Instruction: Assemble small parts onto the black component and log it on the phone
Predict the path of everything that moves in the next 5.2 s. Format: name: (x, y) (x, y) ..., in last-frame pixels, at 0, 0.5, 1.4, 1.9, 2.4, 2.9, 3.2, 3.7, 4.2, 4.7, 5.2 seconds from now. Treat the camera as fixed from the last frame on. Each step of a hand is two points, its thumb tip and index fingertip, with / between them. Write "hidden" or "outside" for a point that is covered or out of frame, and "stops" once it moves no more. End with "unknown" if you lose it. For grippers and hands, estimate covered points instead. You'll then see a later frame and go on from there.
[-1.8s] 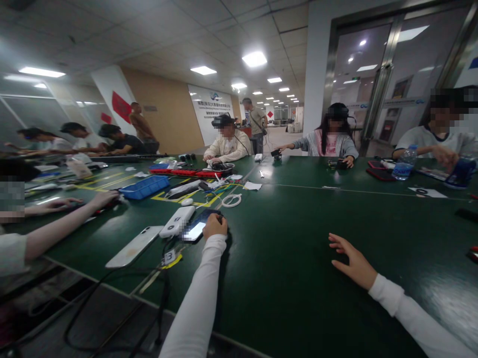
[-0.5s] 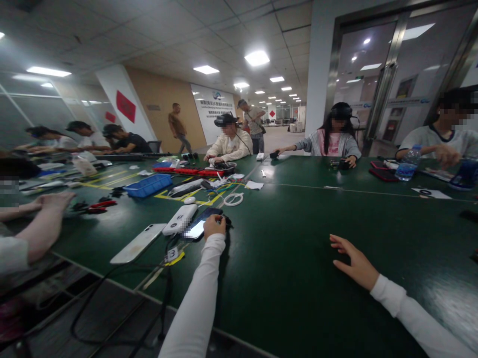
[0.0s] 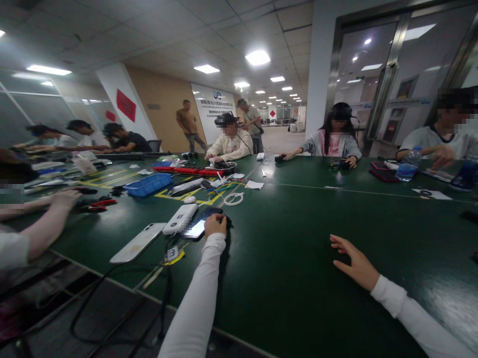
black component: (227, 221) (227, 221) (229, 219) (231, 219) (229, 220) (230, 220) (232, 220) (287, 231) (331, 247) (337, 247) (336, 247)
left hand: (224, 218)/(222, 217) (225, 219)/(223, 217) (226, 222)/(228, 216) (228, 221)/(233, 218) (228, 219)/(228, 216) (229, 219)/(230, 217) (230, 221)/(233, 217) (287, 232)/(293, 229) (322, 245)/(330, 241) (328, 247)/(324, 239) (328, 248)/(328, 241)

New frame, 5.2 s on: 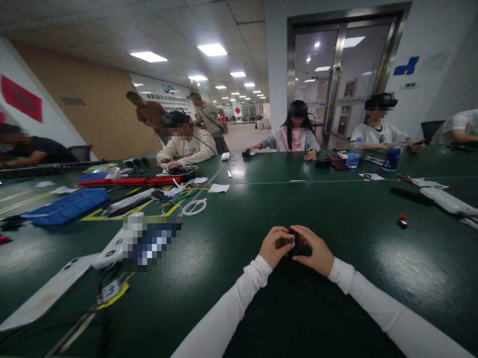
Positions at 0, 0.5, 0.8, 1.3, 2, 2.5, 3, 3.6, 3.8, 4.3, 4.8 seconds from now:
black component: (300, 245) (301, 247) (301, 246) (300, 244) (298, 249) (298, 250) (247, 228) (185, 240) (183, 241) (186, 242) (196, 240)
small metal part: (292, 240) (293, 243) (291, 242) (282, 231) (246, 216) (275, 228) hidden hidden hidden hidden hidden
left hand: (292, 248)/(292, 240) (292, 249)/(293, 242) (292, 248)/(293, 241) (283, 238)/(281, 232) (249, 220)/(243, 217) (276, 233)/(274, 227) (246, 233)/(249, 227) (180, 236)/(177, 234) (174, 238)/(171, 239) (182, 237)/(175, 241) (191, 237)/(190, 235)
right hand: (297, 258)/(293, 229) (299, 260)/(293, 229) (299, 260)/(293, 229) (299, 256)/(296, 226) (298, 263)/(293, 234) (297, 263)/(292, 234) (300, 259)/(296, 231) (301, 262)/(296, 237) stops

